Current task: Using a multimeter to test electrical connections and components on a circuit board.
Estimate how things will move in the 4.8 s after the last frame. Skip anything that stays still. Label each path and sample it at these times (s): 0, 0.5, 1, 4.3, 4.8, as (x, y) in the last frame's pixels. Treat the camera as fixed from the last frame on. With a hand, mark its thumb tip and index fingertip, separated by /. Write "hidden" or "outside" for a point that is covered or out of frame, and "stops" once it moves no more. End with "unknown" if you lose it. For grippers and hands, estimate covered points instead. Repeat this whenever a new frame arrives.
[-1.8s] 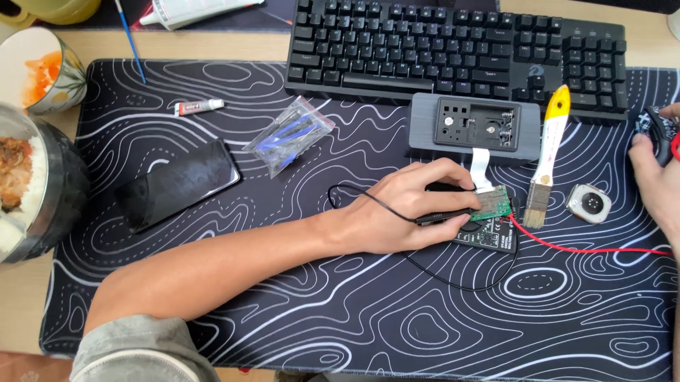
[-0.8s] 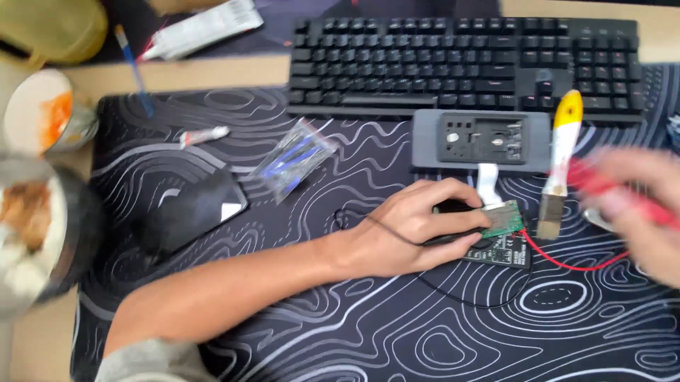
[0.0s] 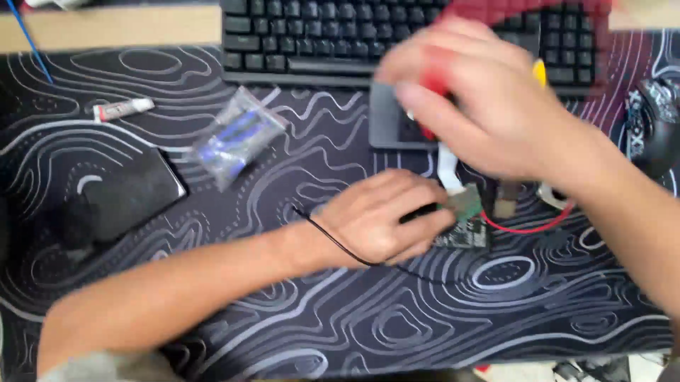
red multimeter probe: (436, 80) (469, 114) (499, 144) hidden hidden
black multimeter probe: hidden hidden (391, 231) (399, 251) (401, 251)
small green circuit board: (464, 204) (445, 212) (448, 215) (457, 212) (456, 212)
left hand: (435, 230)/(448, 213) (425, 232)/(435, 217) (424, 234)/(438, 211) (433, 233)/(441, 225) (434, 230)/(441, 223)

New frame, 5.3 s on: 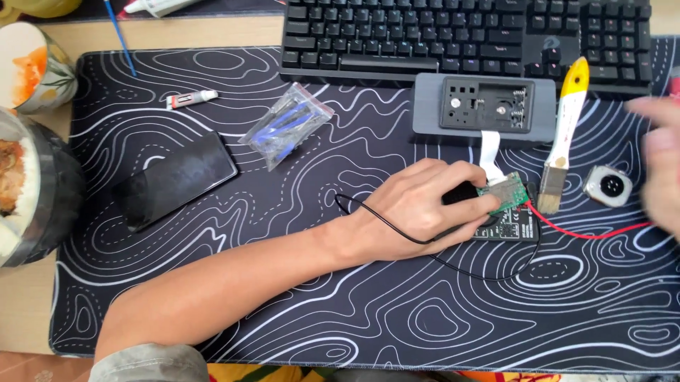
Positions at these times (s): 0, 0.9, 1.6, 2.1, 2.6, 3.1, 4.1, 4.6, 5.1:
red multimeter probe: (675, 87) (572, 193) (509, 52) outside (577, 164) (568, 196) (577, 190) (548, 217) (552, 212)
black multimeter probe: (446, 231) hidden (442, 231) (448, 233) (452, 230) (449, 220) (451, 219) (435, 201) (437, 212)
small green circuit board: (504, 194) (511, 197) (506, 191) (503, 189) (502, 188) (505, 188) (509, 190) (491, 193) (490, 196)
left hand: (481, 214)/(490, 204) (488, 215)/(498, 203) (485, 209)/(495, 194) (479, 212)/(488, 200) (483, 213)/(488, 197) (482, 208)/(500, 191) (486, 208)/(499, 195) (469, 205)/(483, 191) (473, 212)/(488, 201)
right hand: (644, 141)/(623, 111) (546, 193)/(541, 182) (474, 55)/(464, 59) (370, 6)/(374, 14) (550, 165)/(535, 168) (543, 194)/(532, 185) (550, 183)/(538, 181) (513, 209)/(517, 198) (514, 209)/(520, 199)

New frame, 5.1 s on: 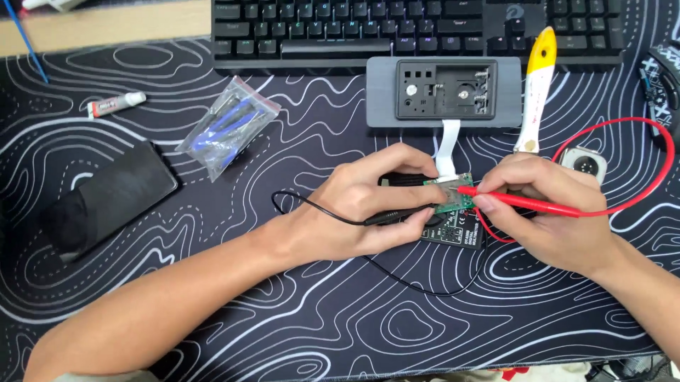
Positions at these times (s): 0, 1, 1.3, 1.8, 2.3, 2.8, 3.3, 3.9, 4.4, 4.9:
red multimeter probe: (518, 202) (522, 212) (531, 209) (530, 203) (524, 204) (524, 200) (524, 193) stops
black multimeter probe: (395, 214) (396, 217) (402, 219) (403, 221) (398, 223) (396, 229) (395, 228) (399, 226) (393, 218) (390, 225)
small green circuit board: (449, 194) (462, 189) (468, 187) (467, 192) (457, 192) stops
left hand: (432, 213)/(449, 198) (447, 205)/(466, 187) (438, 209)/(461, 192) (447, 208)/(464, 191) (442, 209)/(461, 183) (441, 210)/(451, 193) (432, 215)/(446, 198) stops
right hand: (481, 200)/(486, 190) (488, 211)/(476, 192) (501, 203)/(488, 186) (495, 203)/(486, 192) (483, 207)/(476, 193) (481, 206)/(473, 189) (479, 196)/(469, 181) (479, 193)/(469, 180) (477, 189)/(467, 181) (477, 187)/(468, 181)

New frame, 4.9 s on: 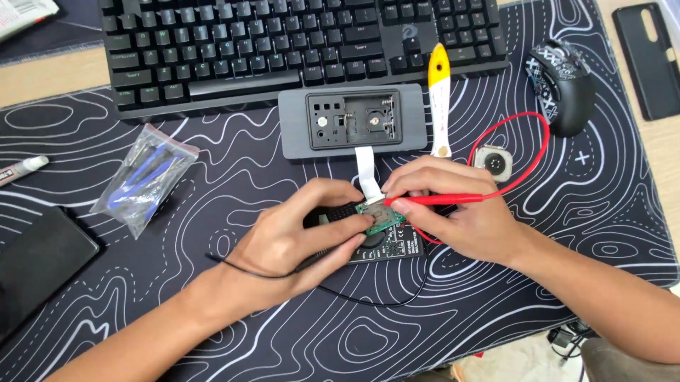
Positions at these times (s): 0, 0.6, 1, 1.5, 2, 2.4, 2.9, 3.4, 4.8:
red multimeter probe: (435, 199) (433, 201) (435, 201) (434, 201) (440, 199) (448, 194) (448, 204) (449, 203) (450, 214)
black multimeter probe: (317, 256) (321, 251) (320, 250) (323, 251) (321, 248) (322, 230) (327, 239) (325, 234) (321, 233)
left hand: (357, 239)/(370, 217) (360, 236)/(376, 215) (359, 236)/(373, 216) (362, 235)/(377, 215) (359, 235)/(373, 216) (355, 228)/(362, 209) (358, 235)/(365, 217) (356, 231)/(365, 211) (355, 232)/(355, 223)
right hand: (396, 202)/(388, 197) (395, 202)/(386, 197) (399, 205)/(386, 197) (399, 205)/(385, 198) (404, 202)/(392, 195) (411, 199)/(400, 194) (411, 211)/(400, 205) (412, 211)/(403, 200) (414, 218)/(404, 209)

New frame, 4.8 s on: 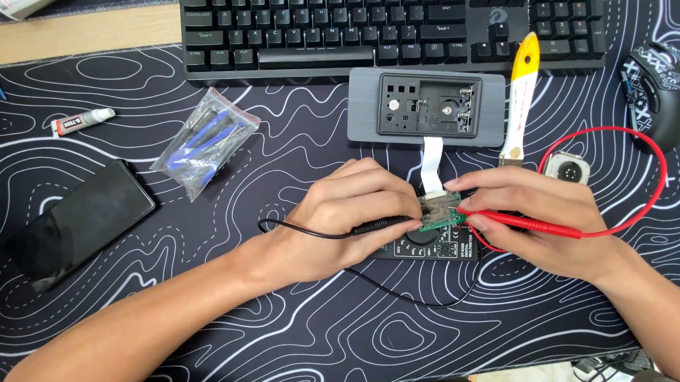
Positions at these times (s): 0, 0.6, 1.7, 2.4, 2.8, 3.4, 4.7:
black multimeter probe: (380, 224) (378, 237) (370, 258) (382, 244) (392, 230) (379, 236) (386, 226)
left hand: (417, 228)/(418, 219) (418, 231)/(429, 222) (419, 228)/(421, 226) (418, 228)/(428, 229) (437, 223)/(418, 213) (431, 209)/(390, 225) (434, 207)/(398, 227)

